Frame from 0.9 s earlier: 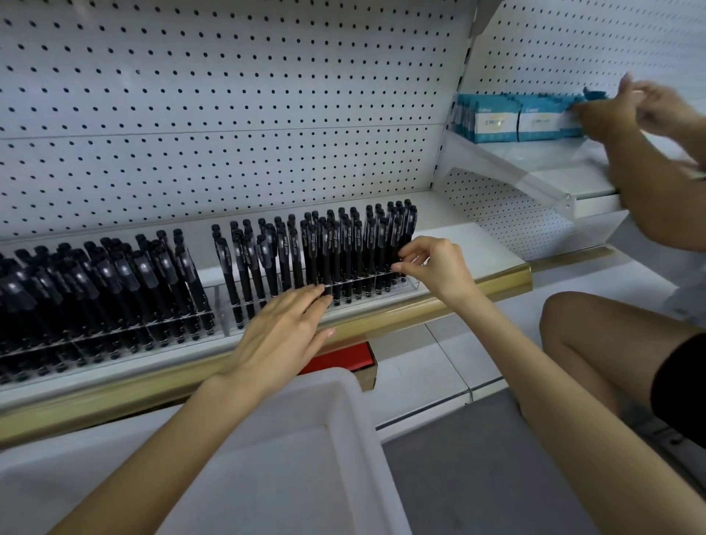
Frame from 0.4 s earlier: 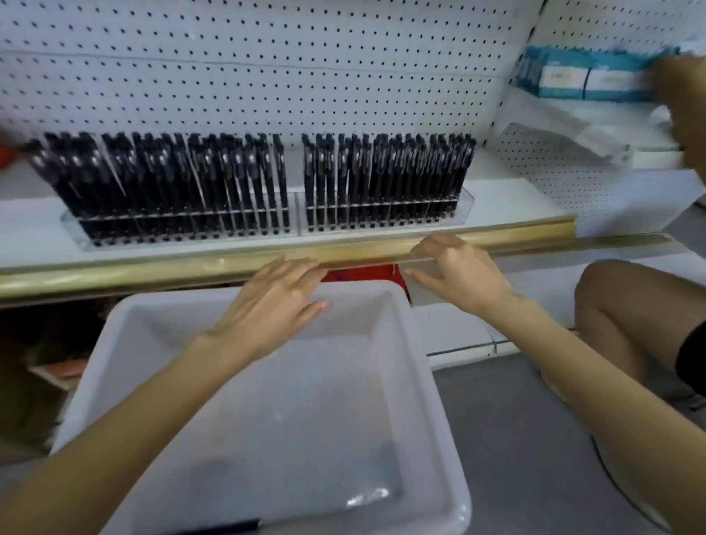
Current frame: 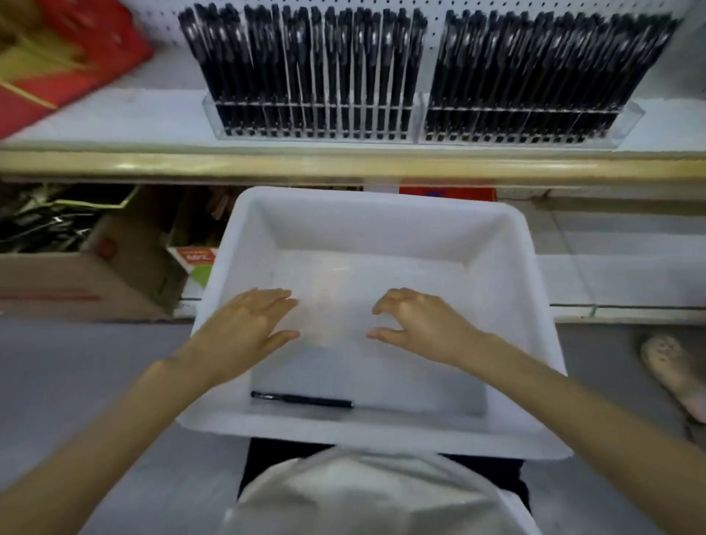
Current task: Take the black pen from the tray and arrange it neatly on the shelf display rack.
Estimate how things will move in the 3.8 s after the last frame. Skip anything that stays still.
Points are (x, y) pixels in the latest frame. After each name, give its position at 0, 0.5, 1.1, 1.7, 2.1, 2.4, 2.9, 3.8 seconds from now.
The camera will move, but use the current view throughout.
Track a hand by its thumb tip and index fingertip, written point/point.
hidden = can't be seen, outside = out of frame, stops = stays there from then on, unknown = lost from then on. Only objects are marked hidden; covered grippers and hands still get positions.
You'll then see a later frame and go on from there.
black pen: (301, 399) (306, 402) (313, 404) (399, 277) (533, 202) (670, 90) (660, 71) (618, 97)
left hand: (299, 328)/(284, 310) (263, 337)/(258, 310) (266, 332)/(263, 305) (361, 234)/(369, 233) (563, 115)/(572, 111) (599, 95)/(599, 69) (541, 164)/(545, 133) (543, 157)/(548, 125)
right hand: (366, 327)/(370, 303) (301, 399)/(307, 399) (306, 402)/(316, 405) (408, 278)/(405, 285) (540, 207)/(549, 199) (667, 97)/(674, 92) (651, 74)/(674, 67) (616, 105)/(620, 109)

